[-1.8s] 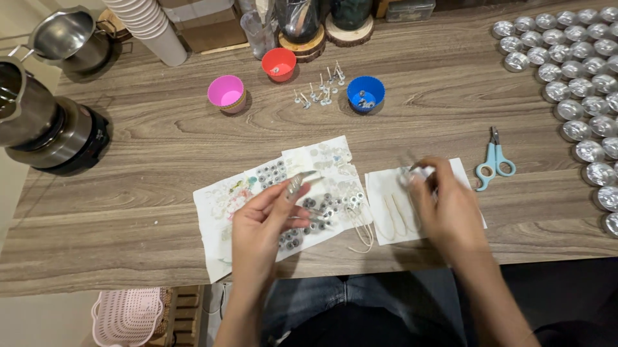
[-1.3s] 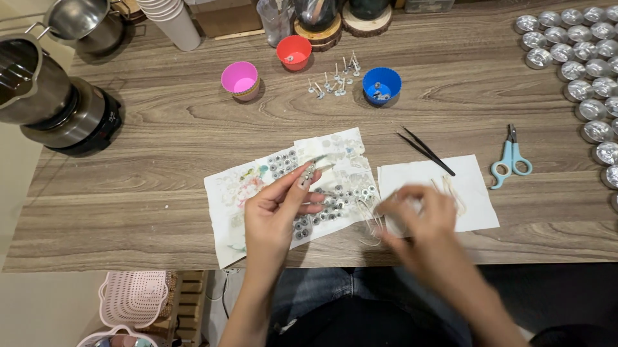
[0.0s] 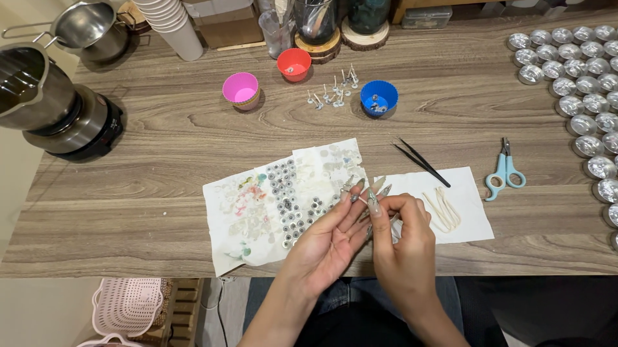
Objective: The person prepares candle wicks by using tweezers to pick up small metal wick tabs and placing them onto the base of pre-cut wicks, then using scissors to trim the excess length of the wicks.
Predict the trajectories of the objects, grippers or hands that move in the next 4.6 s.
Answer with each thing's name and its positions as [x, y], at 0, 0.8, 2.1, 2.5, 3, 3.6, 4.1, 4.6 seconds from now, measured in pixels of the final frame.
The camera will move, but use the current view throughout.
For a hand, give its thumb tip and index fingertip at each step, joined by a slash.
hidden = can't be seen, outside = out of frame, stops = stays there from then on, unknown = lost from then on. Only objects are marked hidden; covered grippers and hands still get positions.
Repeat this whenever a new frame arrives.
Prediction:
light blue scissors: [505, 170] [505, 170] [505, 170] [511, 159] [526, 158] [399, 242] [396, 241] [475, 225]
long cream wick string: [430, 212] [433, 209] [423, 210] [420, 211] [421, 213] [427, 209] [428, 210] [414, 213]
small metal wick tab: [355, 196] [366, 193] [379, 182] [377, 180] [373, 182] [374, 184] [378, 185] [328, 104]
left hand: [342, 198]/[361, 189] [358, 202]/[377, 200] [373, 190]/[376, 207] [372, 189]/[377, 208] [369, 191]/[374, 207] [371, 190]/[368, 208] [372, 191]/[371, 204] [324, 105]/[315, 108]
right hand: [374, 209]/[379, 209] [372, 202]/[378, 204] [507, 174]/[556, 152] [504, 170]/[543, 154] [523, 161]/[530, 147] [412, 249]/[381, 244] [402, 251]/[379, 241] [469, 226]/[449, 208]

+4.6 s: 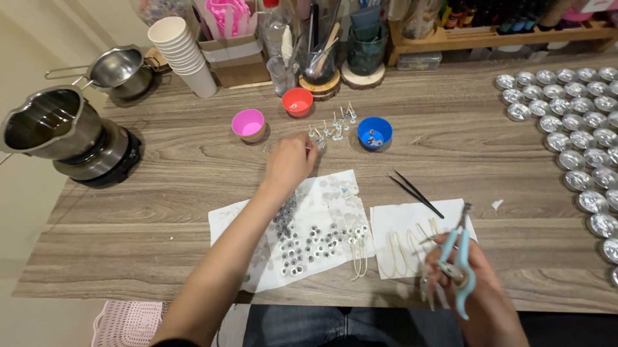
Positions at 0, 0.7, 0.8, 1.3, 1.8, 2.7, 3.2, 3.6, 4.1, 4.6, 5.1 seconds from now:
black tweezers: [418, 195] [418, 195] [418, 195] [418, 195] [418, 195] [418, 195] [418, 195] [418, 195] [408, 191] [409, 214] [373, 225]
light blue scissors: [457, 258] [450, 256] [447, 257] [455, 253] [516, 217] [500, 212] stops
long cream wick string: [404, 249] [404, 249] [404, 249] [404, 249] [404, 249] [404, 249] [404, 249] [400, 239] [376, 239] stops
small metal wick tab: [317, 144] [307, 135] [309, 135] [297, 142] stops
left hand: [315, 143]/[308, 146] [308, 131]/[302, 130] [309, 135]/[303, 131] [294, 146]/[288, 116] [297, 187]/[298, 188] [302, 225]/[304, 207] [307, 226]/[307, 214] [313, 232]/[309, 205] [299, 224]/[287, 198] [335, 252]/[320, 210] [344, 251]/[329, 204]
right hand: [452, 259]/[435, 242] [446, 269]/[442, 242] [443, 269]/[441, 244] [446, 268]/[447, 241] [504, 233]/[529, 216] [494, 224]/[514, 188] [431, 224]/[440, 211] [372, 242]/[376, 243] [408, 200]/[429, 179] [405, 212]/[394, 198] [368, 233]/[372, 219]

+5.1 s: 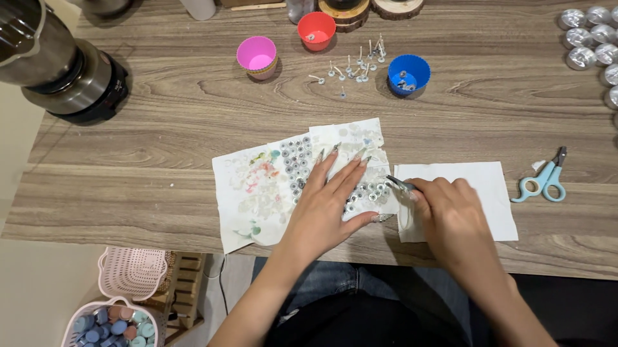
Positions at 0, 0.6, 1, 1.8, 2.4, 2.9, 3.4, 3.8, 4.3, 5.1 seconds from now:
black tweezers: [404, 186] [395, 192] [397, 192] [406, 181] [413, 200] [405, 204] [404, 208] [396, 215] [391, 210] [474, 173]
small metal wick tab: [382, 188] [382, 188] [382, 188] [389, 177] [389, 187] [380, 187] [382, 189] [384, 189] [380, 186] [363, 171]
left hand: [375, 217]/[362, 162] [378, 218]/[364, 163] [379, 220]/[364, 164] [379, 220]/[366, 164] [367, 188]/[377, 170] [359, 182]/[372, 173] [363, 188]/[373, 176] [376, 200]/[380, 181] [363, 192]/[369, 165] [346, 179]/[360, 172]
right hand: [407, 199]/[413, 183] [400, 200]/[409, 193] [400, 199]/[409, 194] [413, 190]/[410, 195] [416, 208]/[424, 201] [412, 215]/[416, 201] [411, 216]/[415, 204] [399, 211]/[389, 212] [394, 209]/[383, 207] [448, 173]/[454, 161]

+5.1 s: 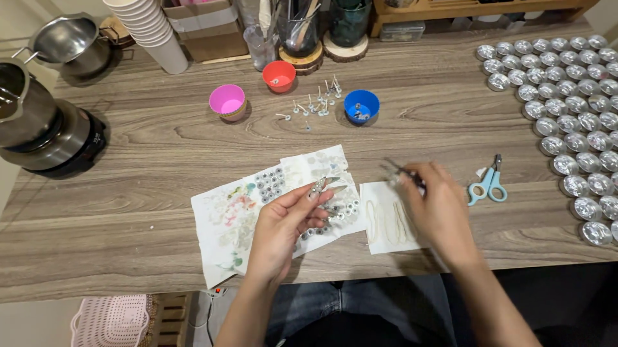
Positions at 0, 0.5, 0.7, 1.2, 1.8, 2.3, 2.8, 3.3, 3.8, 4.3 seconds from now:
long cream wick string: [391, 222] [391, 222] [374, 211] [379, 199] [402, 208] [404, 209] [412, 207] [384, 197] [411, 213] [410, 212]
small metal wick tab: [323, 186] [305, 178] [307, 178] [315, 174] [344, 180] [346, 183] [358, 178] [368, 176] [364, 179] [354, 179]
left hand: [311, 196]/[324, 189] [297, 184]/[302, 173] [298, 186]/[304, 172] [301, 176]/[320, 171] [316, 181]/[343, 171] [338, 189]/[348, 178] [357, 195]/[353, 172] [361, 200]/[360, 174] [381, 220]/[370, 176] [357, 197]/[349, 173]
right hand: [399, 182]/[403, 172] [375, 248]/[374, 227] [375, 252]/[371, 230] [389, 188]/[391, 187] [357, 181]/[356, 184] [357, 181]/[354, 186] [366, 177]/[389, 141] [387, 179]/[400, 146] [482, 190]/[526, 172] [500, 189]/[527, 178]

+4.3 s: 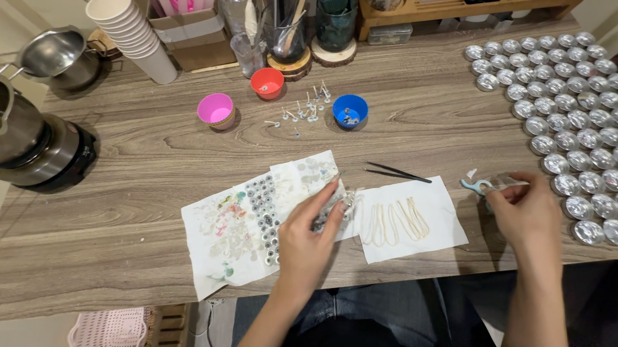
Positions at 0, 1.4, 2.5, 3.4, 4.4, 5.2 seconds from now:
light blue scissors: [486, 187] [403, 202] [385, 239] [370, 232] [445, 226] [448, 216]
long cream wick string: [394, 223] [385, 229] [373, 211] [387, 220] stops
small metal wick tab: [341, 188] [355, 186] [338, 186] [332, 178] [298, 128] [287, 128]
left hand: [344, 206]/[336, 182] [361, 232]/[359, 185] [324, 239]/[329, 182] [329, 227]/[332, 168] [303, 153]/[301, 118] [282, 165]/[279, 158]
right hand: [490, 194]/[517, 182] [399, 211]/[401, 179] [400, 248]/[362, 220] [369, 236]/[348, 212] [442, 239]/[430, 206] [444, 228]/[450, 193]

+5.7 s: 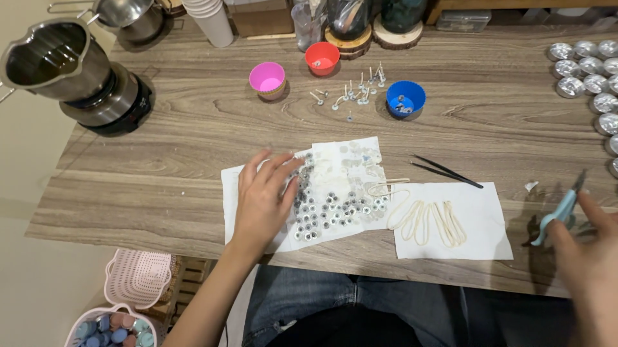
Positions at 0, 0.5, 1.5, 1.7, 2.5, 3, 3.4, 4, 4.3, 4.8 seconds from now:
black tweezers: [448, 173] [448, 173] [436, 155] [455, 147] [396, 225] [438, 215] [460, 203] [436, 201] [431, 200] [441, 194]
light blue scissors: [562, 210] [533, 199] [530, 195] stops
left hand: [297, 181]/[296, 168] [301, 186]/[300, 168] [374, 184]/[370, 156] [382, 178]/[379, 153] [380, 219]/[374, 181] [377, 217]/[378, 186] [380, 215]/[380, 181] stops
right hand: [554, 223]/[588, 197] [535, 215]/[571, 174] [442, 173]/[452, 153] [457, 165]/[472, 128] [423, 231]/[422, 200] [441, 219]/[438, 200] [455, 197]/[448, 197] [424, 190]/[425, 189] [418, 191]/[418, 188] [433, 180]/[424, 187]

